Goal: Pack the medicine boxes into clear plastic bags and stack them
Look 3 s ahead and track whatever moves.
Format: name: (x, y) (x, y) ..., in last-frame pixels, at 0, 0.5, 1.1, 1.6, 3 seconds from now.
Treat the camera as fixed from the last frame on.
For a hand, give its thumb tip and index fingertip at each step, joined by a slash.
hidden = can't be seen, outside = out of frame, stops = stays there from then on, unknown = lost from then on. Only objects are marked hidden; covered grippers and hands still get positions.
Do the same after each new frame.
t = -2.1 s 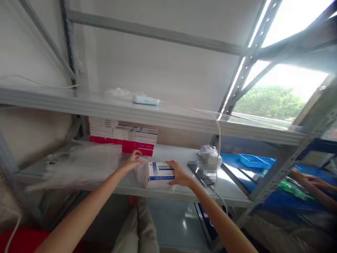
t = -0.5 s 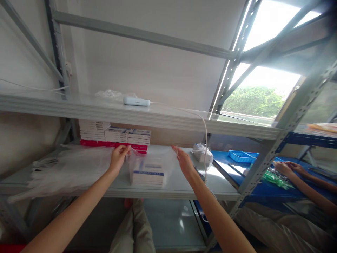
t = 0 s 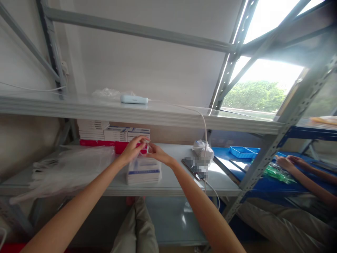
left hand: (146, 144)/(150, 141) (142, 148)/(141, 152) (143, 150)/(144, 152) (143, 153)/(146, 153) (144, 154)/(145, 155)

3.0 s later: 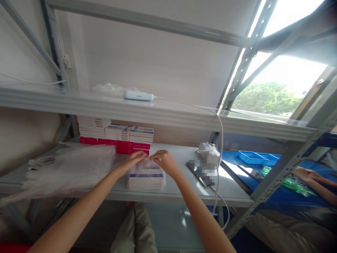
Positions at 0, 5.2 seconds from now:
clear plastic bag: (146, 174) (211, 149)
left hand: (146, 157)/(146, 158) outside

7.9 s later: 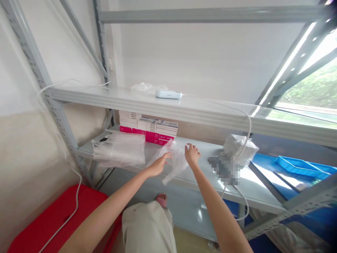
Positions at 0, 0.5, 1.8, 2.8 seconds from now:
left hand: (164, 163)/(173, 155) (129, 164)/(131, 167) (111, 149)/(110, 155) (145, 160)/(140, 168)
right hand: (185, 147)/(185, 146) (171, 167)/(172, 159) (179, 167)/(173, 165) (184, 153)/(181, 151)

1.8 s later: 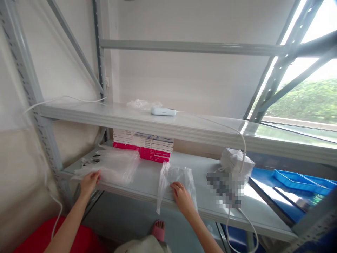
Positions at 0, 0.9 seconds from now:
left hand: (101, 169)/(100, 177) (139, 184)/(133, 194)
right hand: (176, 189)/(170, 186) (181, 173)/(177, 170)

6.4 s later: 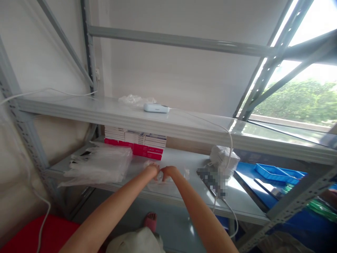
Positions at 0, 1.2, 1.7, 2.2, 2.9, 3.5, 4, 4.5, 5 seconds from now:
clear plastic bag: (164, 176) hidden (160, 177) (160, 177) (160, 177) (163, 172) (162, 170) (163, 164) (161, 170)
stack of white and blue medicine boxes: (115, 129) hidden hidden (156, 172) (166, 168) (164, 170) (164, 170) (164, 170) (164, 173)

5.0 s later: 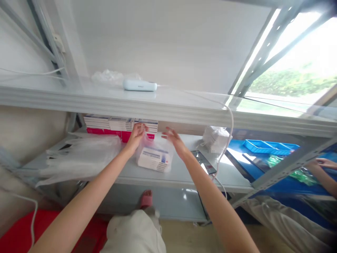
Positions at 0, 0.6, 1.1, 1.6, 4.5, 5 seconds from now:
clear plastic bag: (155, 153) (153, 156) (155, 158) (156, 160) (180, 138) (196, 146)
stack of white and blue medicine boxes: (154, 159) (152, 159) (152, 159) (152, 159) (189, 136) (203, 141)
left hand: (145, 130)/(145, 124) (150, 136)/(151, 134) (156, 146)/(155, 138) (153, 144)/(153, 145) (183, 143)/(178, 138) unknown
right hand: (167, 130)/(165, 125) (151, 133)/(147, 138) (155, 137)/(154, 144) (159, 146)/(154, 148) (193, 137)/(192, 132) (206, 137)/(203, 136)

